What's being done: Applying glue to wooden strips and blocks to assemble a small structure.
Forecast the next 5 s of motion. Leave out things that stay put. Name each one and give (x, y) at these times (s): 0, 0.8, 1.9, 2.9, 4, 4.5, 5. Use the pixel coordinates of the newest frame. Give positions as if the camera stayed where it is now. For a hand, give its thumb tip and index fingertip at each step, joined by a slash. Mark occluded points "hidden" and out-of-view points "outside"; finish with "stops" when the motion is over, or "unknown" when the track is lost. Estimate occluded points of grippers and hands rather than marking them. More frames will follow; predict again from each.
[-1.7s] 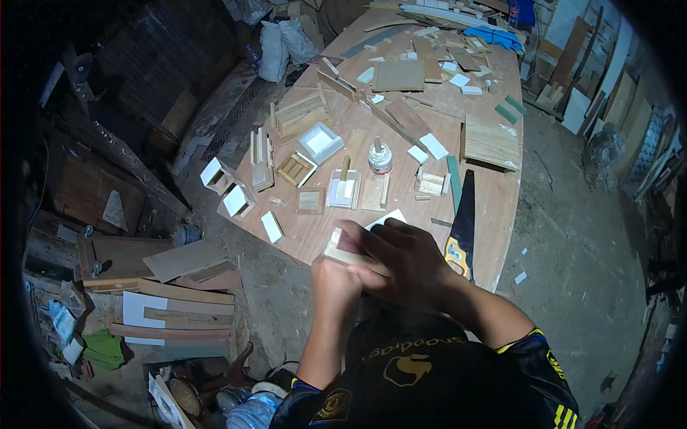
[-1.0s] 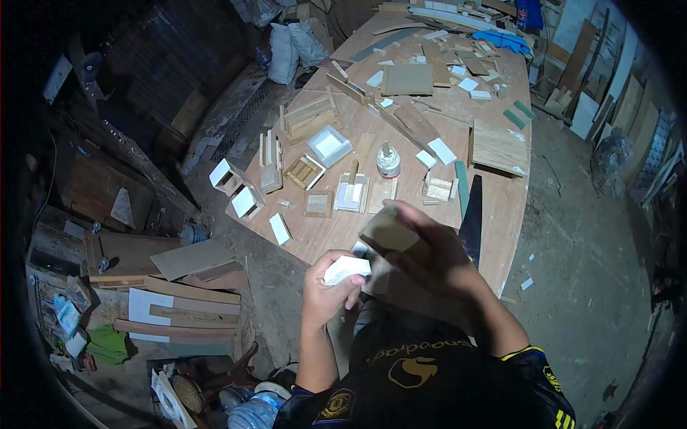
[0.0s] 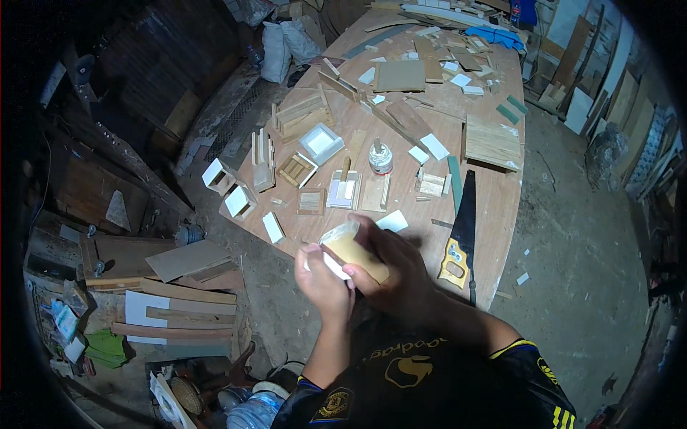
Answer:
yellow sanding block: (354, 251) (359, 235) (360, 226) (346, 249) (312, 242) (336, 200) (333, 244)
small white wooden block: (336, 267) (337, 248) (345, 255) (324, 251) (295, 256) (333, 268) (323, 266)
left hand: (310, 244)/(325, 251) (316, 228)/(327, 238) (322, 229)/(333, 238) (310, 226)/(321, 234) (268, 246)/(283, 245) (308, 251)/(319, 254) (306, 247)/(320, 252)
right hand: (352, 273)/(359, 217) (356, 254)/(369, 201) (354, 248)/(368, 190) (361, 265)/(353, 219) (317, 261)/(306, 210) (332, 229)/(341, 176) (337, 271)/(333, 218)

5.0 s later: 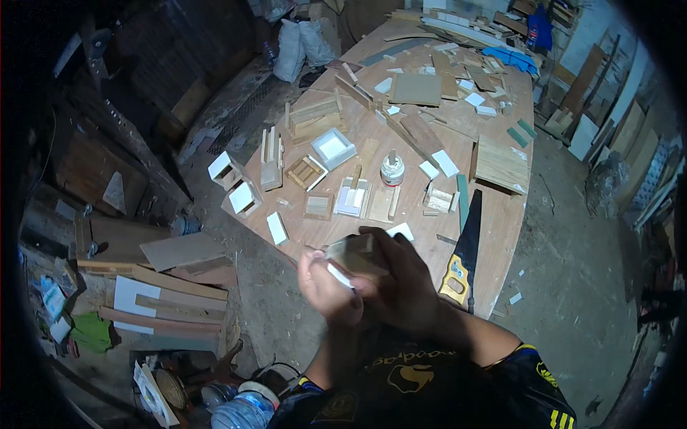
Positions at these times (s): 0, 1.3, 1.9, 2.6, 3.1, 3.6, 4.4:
yellow sanding block: (356, 255) (371, 248) (343, 241) (424, 280) (424, 279) (425, 280) (396, 256)
small white wooden block: (339, 276) (329, 278) (337, 288) (340, 292) (346, 266) (343, 260) (334, 243)
left hand: (324, 255)/(337, 261) (319, 246)/(331, 260) (339, 258)/(355, 262) (335, 283)/(336, 280) (344, 258)/(340, 257) (363, 264)/(355, 249) (334, 244)/(332, 230)
right hand: (357, 283)/(358, 229) (372, 277)/(380, 209) (366, 274)/(353, 244) (418, 285)/(433, 265) (416, 283)/(434, 268) (416, 281)/(440, 266) (383, 262)/(412, 235)

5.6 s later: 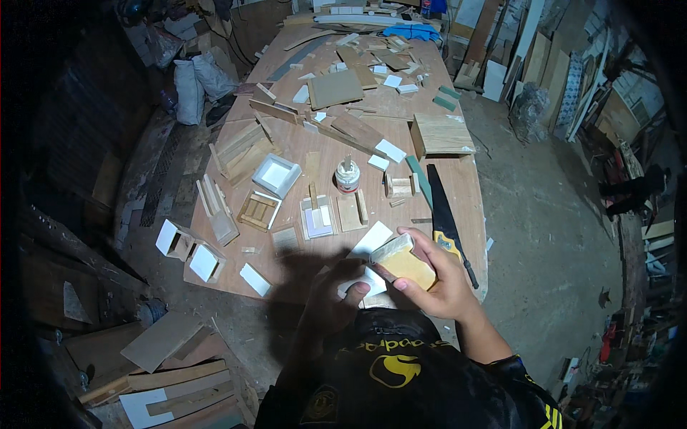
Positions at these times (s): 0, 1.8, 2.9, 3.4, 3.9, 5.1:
yellow sanding block: (403, 265) (362, 221) (388, 262) (410, 245) (414, 259) (389, 275)
small white wooden block: (365, 283) (354, 264) (404, 324) (389, 305) (382, 305) (390, 318)
left hand: (366, 286)/(357, 265) (357, 263)/(356, 260) (370, 320)/(400, 302) (376, 314)/(398, 298) (384, 307)/(368, 296) (381, 312)/(372, 313)
right hand: (400, 283)/(405, 230) (359, 236)/(365, 187) (414, 278)/(402, 259) (427, 265)/(403, 217) (426, 269)/(403, 230) (411, 294)/(386, 245)

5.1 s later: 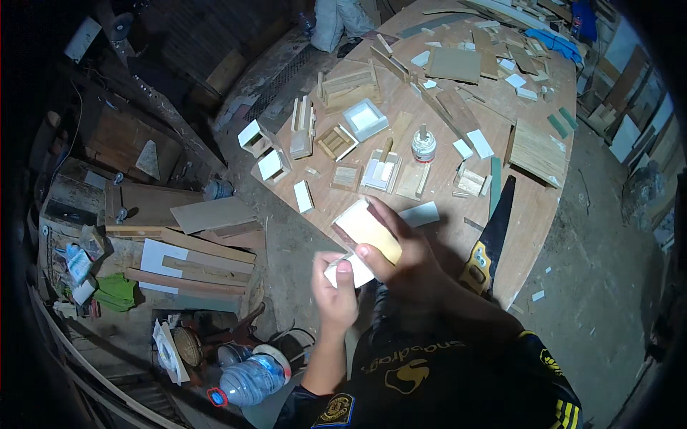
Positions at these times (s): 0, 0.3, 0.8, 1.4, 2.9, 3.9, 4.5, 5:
yellow sanding block: (366, 232) (359, 220) (362, 221) (346, 228) (341, 231) (378, 214) stops
small white wooden block: (349, 271) (343, 263) (338, 258) (323, 260) (342, 272) (334, 236) (393, 251) (395, 240)
left hand: (342, 259)/(341, 259) (337, 252)/(337, 252) (327, 248)/(328, 247) (311, 247)/(317, 245) (320, 259)/(330, 257) (332, 236)/(332, 231) (389, 252)/(393, 242) (385, 243)/(388, 237)
right hand: (367, 258)/(376, 204) (356, 241)/(367, 187) (357, 243)/(364, 196) (346, 248)/(351, 197) (349, 253)/(349, 214) (411, 224)/(413, 215) (396, 258)/(396, 239) (397, 247)/(403, 242)

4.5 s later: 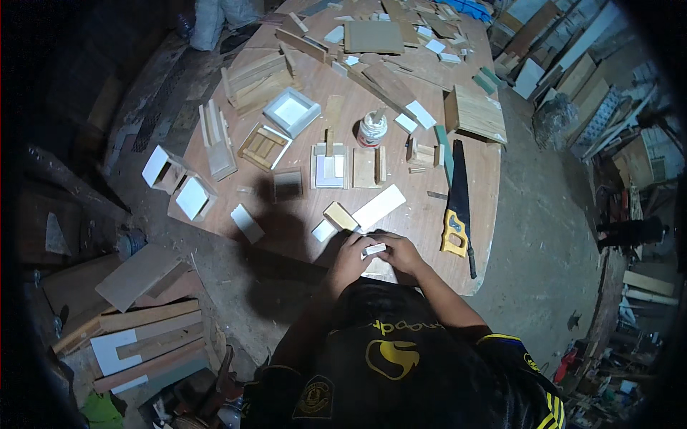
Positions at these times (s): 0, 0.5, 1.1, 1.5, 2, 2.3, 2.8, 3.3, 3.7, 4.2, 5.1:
yellow sanding block: (341, 218) (341, 218) (341, 218) (341, 218) (341, 218) (341, 218) (337, 218) (346, 211) (334, 226) (341, 206) (377, 209)
small white wooden block: (375, 250) (379, 239) (351, 244) (346, 242) (334, 244) (327, 243) (293, 236) (309, 234) (317, 232) (328, 229) (281, 234)
left hand: (372, 252)/(373, 241) (367, 245)/(365, 238) (346, 241)/(358, 239) (335, 232)/(344, 231) (330, 235)/(344, 243) (315, 232)/(329, 243) (282, 227)/(299, 233) (292, 223)/(313, 235) (309, 223)/(328, 223) (324, 232)/(334, 230) (328, 239)/(311, 221)
right hand: (377, 255)/(372, 236) (386, 247)/(388, 239) (360, 242)/(361, 239) (357, 255)/(358, 240) (344, 240)/(348, 242) (342, 259)/(344, 248) (342, 236)/(351, 210) (351, 221)/(354, 207) (342, 244)/(342, 208) (353, 225)/(351, 193) (373, 224)/(381, 198)

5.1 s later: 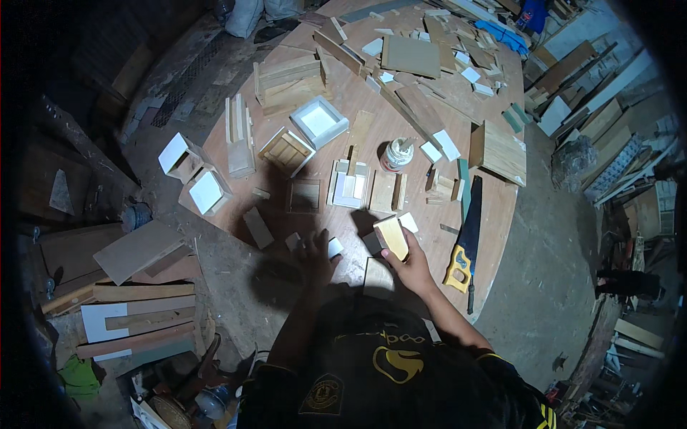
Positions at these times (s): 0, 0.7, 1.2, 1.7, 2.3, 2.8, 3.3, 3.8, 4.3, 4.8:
yellow sanding block: (391, 238) (384, 237) (381, 241) (357, 260) (355, 244) (351, 247) stops
small white wooden block: (334, 248) (351, 246) (340, 250) (336, 263) (317, 242) (315, 235) (317, 234) (336, 218) (327, 228) (330, 227)
wooden glue stick: (407, 145) (407, 145) (407, 145) (407, 145) (407, 145) (409, 144) (408, 139) (404, 143) (428, 139) (437, 192)
left hand: (335, 254)/(321, 234) (336, 240)/(358, 236) (341, 249)/(343, 234) (344, 259)/(338, 238) (322, 241)/(315, 232) (314, 232)/(313, 225) (314, 231)/(313, 226) (336, 218)/(336, 212) (332, 235)/(325, 224) (329, 233)/(321, 216)
right hand: (384, 252)/(396, 226) (377, 252)/(390, 221) (374, 258)/(387, 225) (361, 276)/(369, 241) (359, 258)/(361, 233) (410, 147)/(426, 131) (406, 137)/(412, 138) (401, 145)/(408, 148) (441, 136)/(446, 139) (475, 216)/(472, 212)

